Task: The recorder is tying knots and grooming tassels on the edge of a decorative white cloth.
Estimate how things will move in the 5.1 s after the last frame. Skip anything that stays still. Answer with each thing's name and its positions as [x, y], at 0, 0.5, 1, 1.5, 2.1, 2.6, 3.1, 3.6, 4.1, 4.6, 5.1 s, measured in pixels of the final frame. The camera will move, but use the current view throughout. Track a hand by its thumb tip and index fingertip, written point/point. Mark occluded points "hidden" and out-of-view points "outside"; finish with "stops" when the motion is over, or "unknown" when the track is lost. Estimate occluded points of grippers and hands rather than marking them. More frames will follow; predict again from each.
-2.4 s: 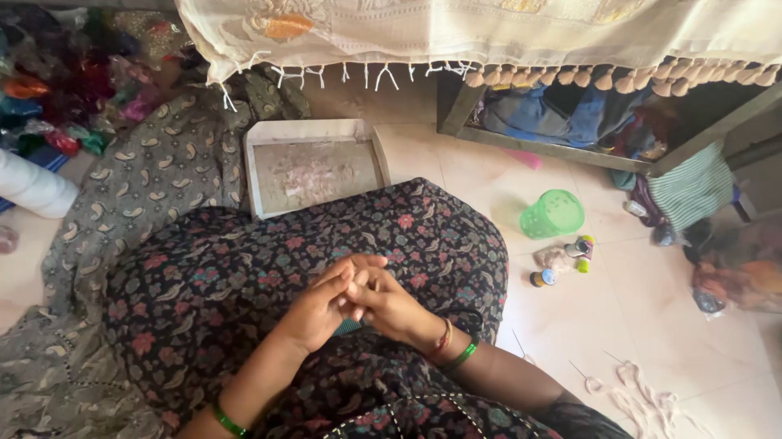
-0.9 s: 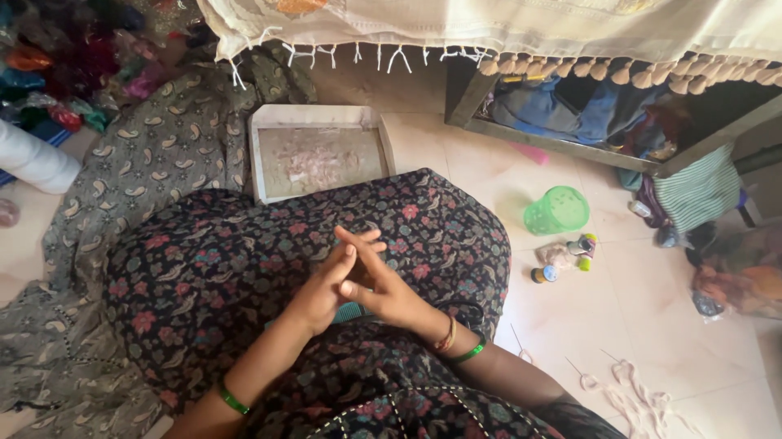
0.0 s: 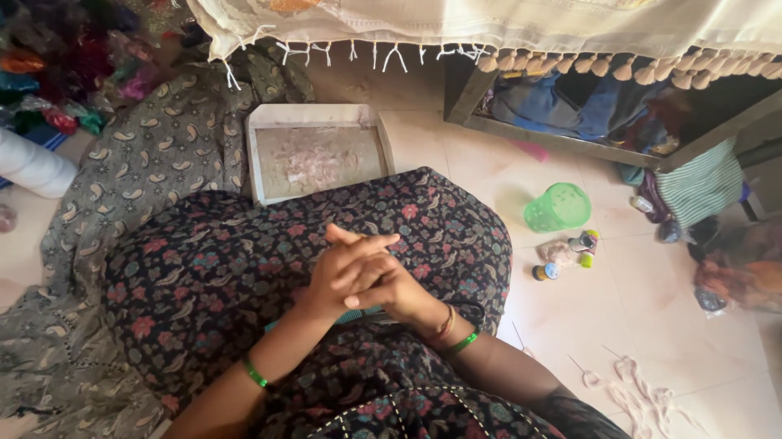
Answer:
cream-white embroidered cloth with tassels: [489, 22] [489, 22] [489, 22] [437, 31] [438, 20] outside outside [410, 0] outside outside outside
left hand: [378, 258]/[389, 241] [388, 251]/[400, 216] [366, 227]/[371, 193] [169, 118]/[123, 78] [207, 126]/[210, 112] [96, 137]/[162, 113] [147, 73]/[179, 93] [210, 126]/[199, 107] [195, 122]/[195, 118] [173, 127]/[171, 135] [200, 151]/[188, 117]
right hand: [352, 302]/[345, 293] [393, 232]/[373, 245] [446, 209]/[456, 184] [534, 127]/[532, 118] [451, 104]/[435, 126] [403, 254]/[398, 244] [375, 257]/[372, 256] [380, 262]/[376, 259] [380, 260]/[376, 258] [377, 263]/[374, 261] [376, 264]/[371, 262]

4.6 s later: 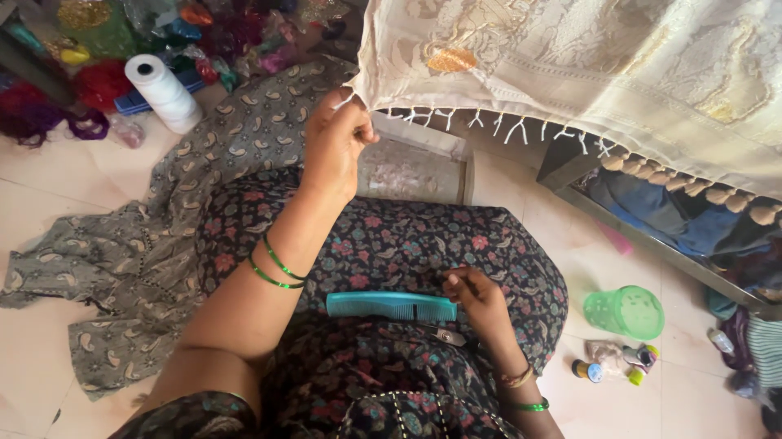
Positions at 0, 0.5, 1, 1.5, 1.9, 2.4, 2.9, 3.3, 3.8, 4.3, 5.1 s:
left hand: [363, 106]/[358, 112] [373, 131]/[370, 102] [398, 91]/[397, 80] [384, 75]/[390, 73] [398, 88]/[400, 82] [392, 121]/[384, 101] [395, 134]/[396, 122] [401, 139]/[404, 131] [403, 144]/[402, 135] [408, 141]/[409, 136] [414, 145]/[416, 136]
right hand: [453, 279]/[448, 275] [453, 278]/[447, 275] [446, 279]/[440, 275] [439, 277]/[434, 272] [438, 276]/[432, 273] [414, 151]/[418, 128] [409, 140]/[414, 137] [411, 148]/[413, 132] [422, 149]/[415, 152] [423, 149]/[414, 149] [425, 142]/[423, 144]

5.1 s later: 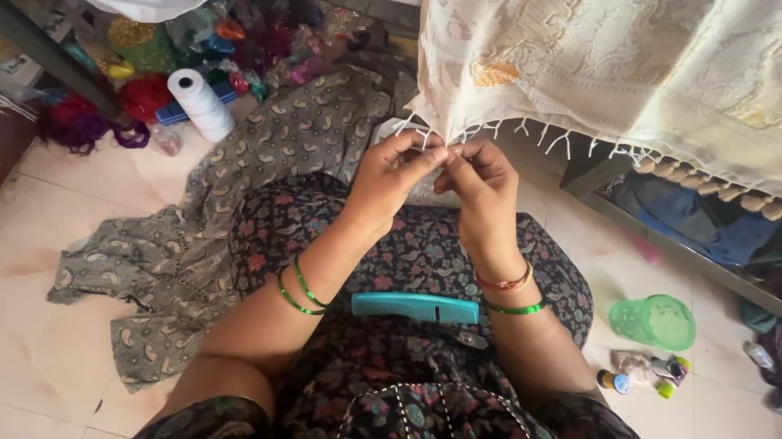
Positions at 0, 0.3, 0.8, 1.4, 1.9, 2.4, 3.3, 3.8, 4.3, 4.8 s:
cream-white embroidered cloth with tassels: [629, 73] [633, 76] [637, 76] [699, 65] [702, 71] [695, 92] [747, 23] stops
long pale pink thread bundle on a needle: hidden hidden hidden hidden hidden outside outside outside outside [599, 301]
left hand: [440, 157]/[442, 149] [443, 154]/[448, 151] [448, 149]/[448, 148] [433, 158]/[428, 157] [424, 156]/[428, 161] [412, 148]/[412, 151] [434, 187]/[434, 186] [444, 209]/[444, 204] [443, 215]/[442, 210] [531, 296]/[528, 297]
right hand: [450, 155]/[449, 156] [459, 150]/[458, 152] [453, 159]/[452, 157] [443, 170]/[441, 172] [463, 191]/[457, 193] [526, 254]/[521, 252] [567, 312]/[562, 308] outside outside [562, 282]/[569, 280]

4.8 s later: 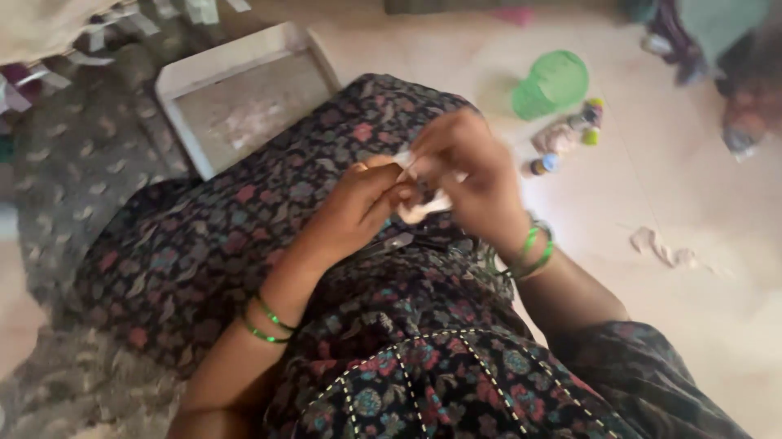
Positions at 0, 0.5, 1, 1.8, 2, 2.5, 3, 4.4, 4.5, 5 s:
teal plastic comb: [339, 257] [339, 257] [339, 257] [417, 161] [454, 142] [560, 96] [563, 99] [505, 107] [531, 96] [488, 116]
long pale pink thread bundle on a needle: [423, 205] [485, 111] [371, 170] [253, 233] [337, 199] [445, 155] [444, 158] [420, 158] [421, 155] [413, 157]
left hand: [410, 189]/[410, 189] [341, 209]/[339, 208] [303, 177]/[303, 164] [386, 150]/[391, 138] [436, 126]/[450, 109] [381, 151]/[394, 158] [385, 173]/[393, 181] [352, 192]/[361, 197] stops
right hand: [420, 163]/[424, 156] outside [323, 173]/[311, 145] [427, 200]/[417, 180] [470, 181]/[457, 172] [545, 137]/[552, 132] [549, 132]/[548, 136] [526, 148]/[531, 137] [529, 142]/[536, 132] [523, 156]/[522, 140]

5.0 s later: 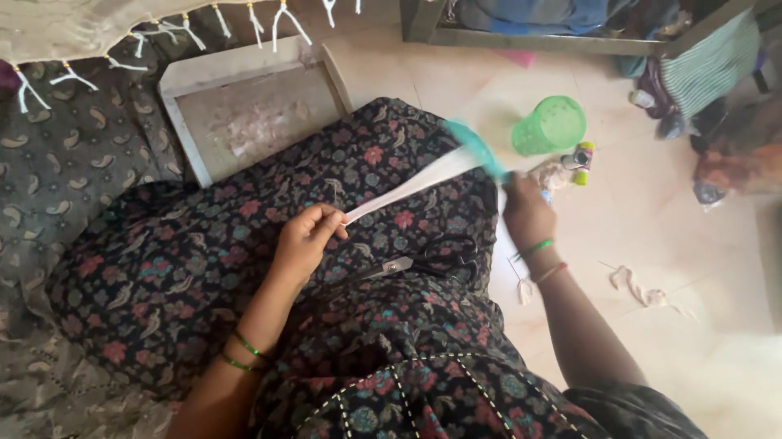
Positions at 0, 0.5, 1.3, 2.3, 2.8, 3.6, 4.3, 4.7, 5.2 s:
cream-white embroidered cloth with tassels: [98, 18] [98, 18] [98, 18] [98, 18] [98, 18] [98, 18] outside outside outside
teal plastic comb: [479, 152] [501, 163] [391, 285] stops
long pale pink thread bundle on a needle: [409, 187] [412, 187] [352, 173] [432, 135] [459, 147] [603, 125] [474, 160] [446, 143] [430, 111]
left hand: [339, 216]/[346, 221] [340, 220]/[346, 225] [348, 179]/[346, 171] [322, 180]/[314, 191] [440, 224]/[446, 137] [281, 78]/[274, 36] [409, 50]/outside [384, 54]/[387, 48] [399, 82]/[407, 79]
right hand: [508, 194]/[508, 178] [521, 198]/[527, 185] [372, 188]/[362, 168] [722, 16]/[693, 37] [508, 107]/[499, 102] [712, 84]/[721, 87] [552, 96]/[555, 94] [473, 93]/[474, 90] [452, 87]/[429, 65]

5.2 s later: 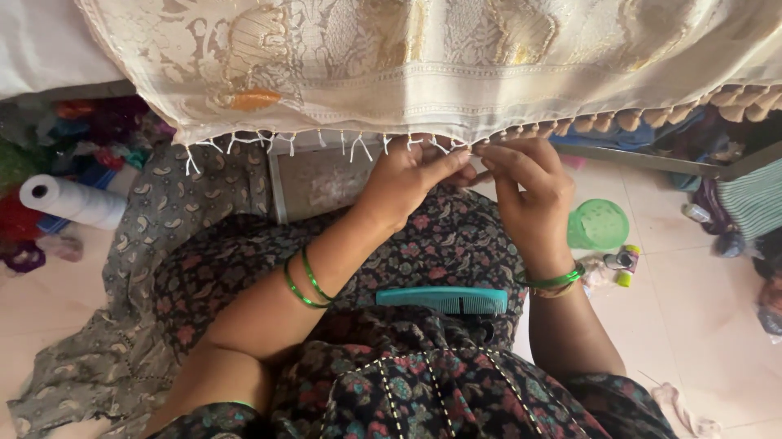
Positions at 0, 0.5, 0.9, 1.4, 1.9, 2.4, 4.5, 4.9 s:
cream-white embroidered cloth with tassels: [440, 59] [434, 60] [433, 64] [445, 45] [444, 31] [431, 42] [437, 58] [427, 60]
long pale pink thread bundle on a needle: [481, 177] [477, 170] [477, 161] [482, 162] hidden hidden [583, 196] [435, 226]
left hand: [461, 156]/[467, 155] [458, 165]/[462, 159] [463, 167]/[470, 161] [468, 172]/[467, 166] [483, 139]/[509, 158] [490, 156]/[497, 166] [456, 169]/[466, 170] [442, 169]/[453, 160]
right hand: [499, 162]/[484, 146] [504, 161]/[482, 146] [500, 156]/[487, 145] [490, 166]/[487, 157] [518, 153]/[526, 143] [507, 151]/[524, 149] outside [445, 287]/[432, 295]

